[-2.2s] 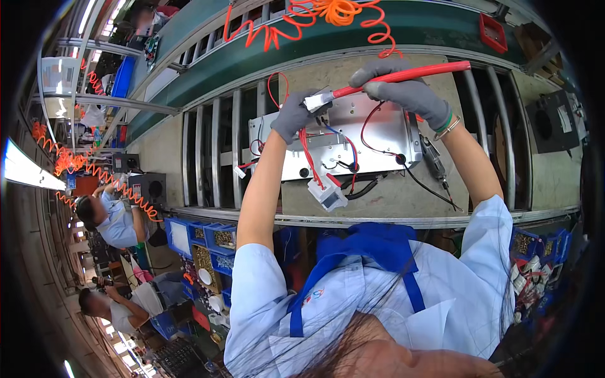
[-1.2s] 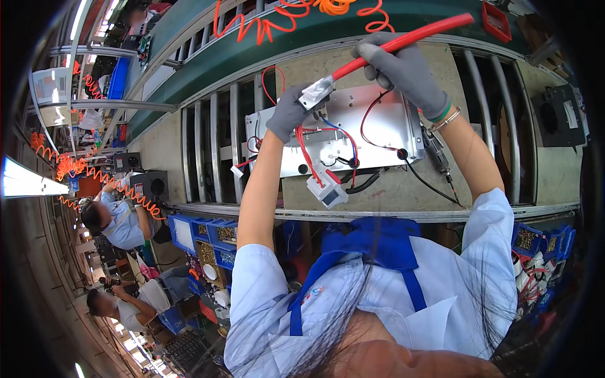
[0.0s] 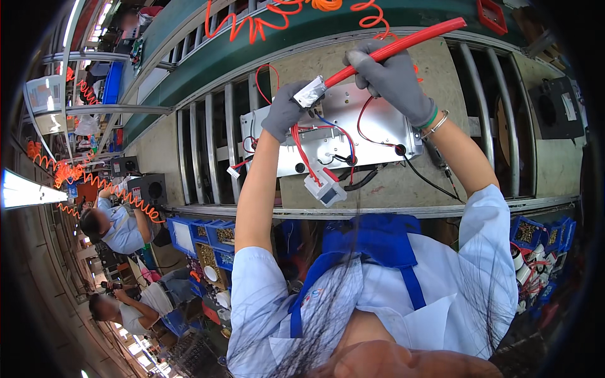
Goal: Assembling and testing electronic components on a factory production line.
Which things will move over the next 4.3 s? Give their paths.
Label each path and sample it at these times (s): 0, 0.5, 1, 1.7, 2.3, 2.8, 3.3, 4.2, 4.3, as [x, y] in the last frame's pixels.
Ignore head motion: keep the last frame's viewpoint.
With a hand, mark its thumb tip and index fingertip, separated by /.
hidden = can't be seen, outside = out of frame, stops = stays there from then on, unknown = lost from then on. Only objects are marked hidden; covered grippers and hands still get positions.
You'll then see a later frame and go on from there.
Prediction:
red-handled brush: [380, 55] [369, 46] [368, 46] [377, 50] [442, 30] [217, 246] [206, 308] [205, 294] [205, 294]
left hand: [319, 97]/[321, 90] [318, 95]/[320, 89] [319, 99]/[319, 88] [318, 100]/[320, 88] [324, 92]/[322, 70] [205, 268]/[209, 259] [209, 303]/[210, 303] [251, 291]/[249, 287] [248, 292]/[247, 288]
right hand: [351, 57]/[352, 66] [339, 51]/[341, 61] [340, 53]/[347, 62] [356, 45]/[356, 53] [423, 44]/[410, 34] [217, 231]/[217, 233] [217, 250]/[220, 249] [237, 254]/[239, 254] [245, 254]/[246, 254]

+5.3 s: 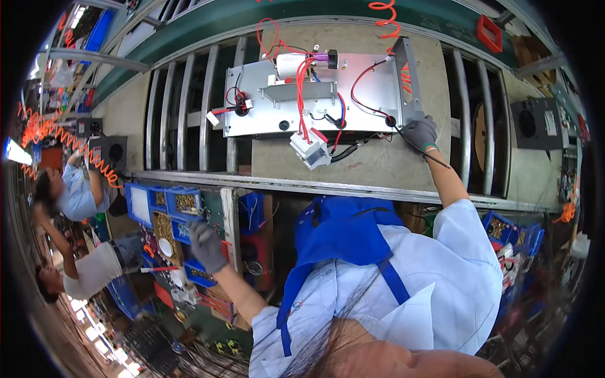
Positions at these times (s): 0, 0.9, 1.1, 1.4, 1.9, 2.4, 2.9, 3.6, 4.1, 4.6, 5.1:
silver pneumatic screwdriver: hidden [500, 152] [461, 154] [381, 172] [436, 190] [506, 135] [511, 98] [494, 23] outside outside outside
black wired rectifier module: [332, 60] [332, 60] [332, 60] [332, 60] [332, 60] [332, 60] [332, 60] [332, 66] [330, 71] stops
left hand: [192, 230]/[189, 230] [193, 273]/[193, 272] [196, 263]/[196, 263] [214, 204]/[215, 192] [325, 149]/[332, 140] [320, 136]/[333, 131] [339, 114]/[357, 125] [329, 58]/[321, 76] [334, 74]/[320, 78] stops
right hand: [410, 130]/[418, 117] [521, 115]/[506, 79] [519, 123]/[502, 91] [459, 131]/[469, 111] [492, 163]/[496, 144] [500, 148]/[507, 92] [510, 111]/[514, 69] [498, 38]/[501, 12] outside outside [268, 2]/outside

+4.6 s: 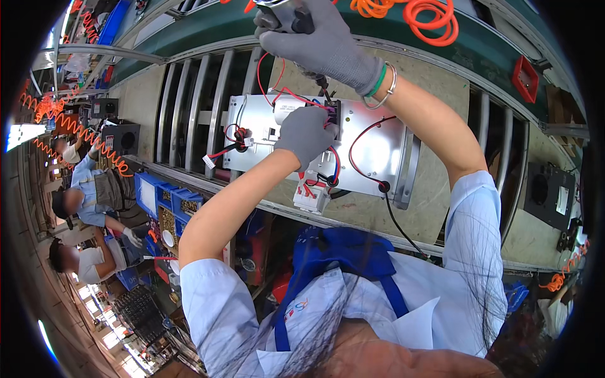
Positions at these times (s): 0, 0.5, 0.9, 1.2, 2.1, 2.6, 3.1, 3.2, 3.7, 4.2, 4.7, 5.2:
silver pneumatic screwdriver: [288, 19] [271, 37] [284, 37] [289, 34] [256, 46] [282, 42] [283, 45] [281, 49] [345, 37] [466, 193] [423, 228] [410, 174]
left hand: [335, 130]/[320, 127] [331, 129]/[318, 127] [333, 131]/[317, 129] [331, 133]/[310, 129] [317, 134]/[308, 125] [326, 132]/[312, 130] [333, 127]/[319, 127] [335, 127]/[321, 126] [330, 113]/[319, 113] [304, 116]/[325, 117] [292, 120]/[315, 120] [297, 125]/[309, 122]
right hand: [266, 41]/[266, 21] [255, 62]/[262, 44] [266, 63]/[266, 28] [272, 58]/[278, 37] [256, 69]/[254, 41] [270, 61]/[272, 30] [269, 70]/[273, 37] [267, 74]/[269, 39] [302, 51]/[301, 25] [495, 199]/[534, 142] [453, 238]/[503, 172] [430, 166]/[446, 81]

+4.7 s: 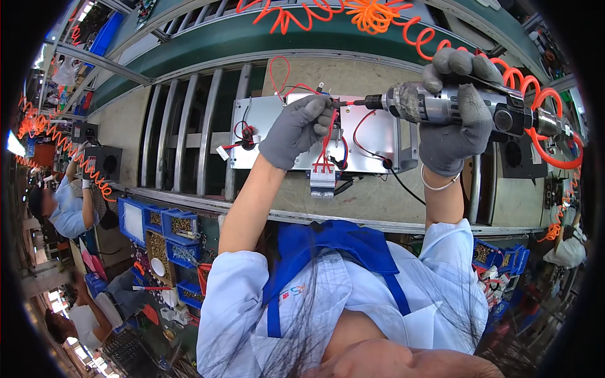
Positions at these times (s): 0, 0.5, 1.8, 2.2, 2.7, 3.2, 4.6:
silver pneumatic screwdriver: [454, 106] [432, 79] [355, 90] [352, 81] [359, 43] [349, 55] [350, 56]
left hand: [315, 97]/[331, 101] [318, 104]/[321, 107] [313, 119]/[311, 106] [311, 113]/[306, 101] [310, 111]/[305, 100] [309, 111]/[306, 102] [338, 200]/[308, 174]
right hand: [471, 104]/[475, 56] [443, 73]/[440, 31] [326, 102]/[323, 81] [325, 95]/[321, 73] [334, 48]/[333, 33] [326, 71]/[319, 54] [336, 65]/[326, 49]

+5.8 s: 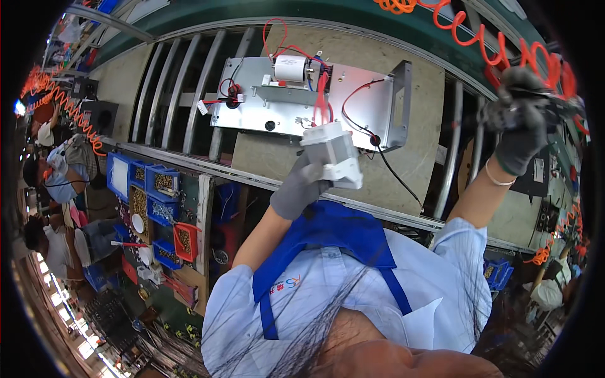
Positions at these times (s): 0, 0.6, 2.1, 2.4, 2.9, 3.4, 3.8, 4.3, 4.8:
silver pneumatic screwdriver: [510, 113] [405, 166] [405, 166] [405, 166] [405, 166] [405, 166] [403, 167] [400, 169] [395, 172]
white circuit breaker with bracket: [332, 154] [359, 136] [384, 94] [378, 90] [390, 95] [389, 108] [382, 102] [373, 93] [373, 93]
red and black wire lead: [344, 104] hidden [368, 178] [351, 152] stops
left hand: [317, 161]/[339, 138] [366, 144]/[342, 117] [366, 87]/[391, 77] [365, 94]/[390, 77] [371, 109]/[380, 61] [363, 117]/[392, 84] [372, 104]/[369, 73] [179, 220]/[172, 217] [197, 242]/[192, 243]
right hand: [523, 101]/[514, 70] [413, 151]/[426, 138] [341, 201]/[342, 188] [397, 180]/[413, 165] [375, 147]/[387, 145] [364, 152]/[381, 144] [388, 157]/[389, 134] [398, 154]/[405, 148] [376, 153]/[378, 149]

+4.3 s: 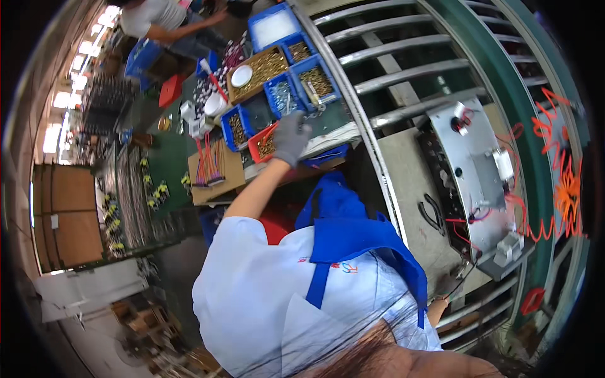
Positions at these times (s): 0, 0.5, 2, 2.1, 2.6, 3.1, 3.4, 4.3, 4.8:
silver pneumatic screwdriver: [462, 293] [475, 300] [476, 361] [478, 358] [495, 351] [504, 348] [504, 348] [506, 333] [506, 310]
left hand: [310, 127]/[307, 117] [278, 148]/[271, 143] [477, 238]/[476, 241] [483, 243]/[479, 248] [506, 256]/[499, 259] [518, 253]/[512, 260] [521, 257]/[514, 262] [525, 230]/[512, 228] [511, 221]/[495, 223]
right hand: [452, 274]/[457, 276] [483, 282]/[483, 280] [471, 370]/[492, 376] [472, 367]/[493, 373] [491, 358]/[506, 364] [500, 357]/[515, 356] [499, 358]/[513, 359] [505, 342]/[517, 338] [509, 317]/[515, 312]

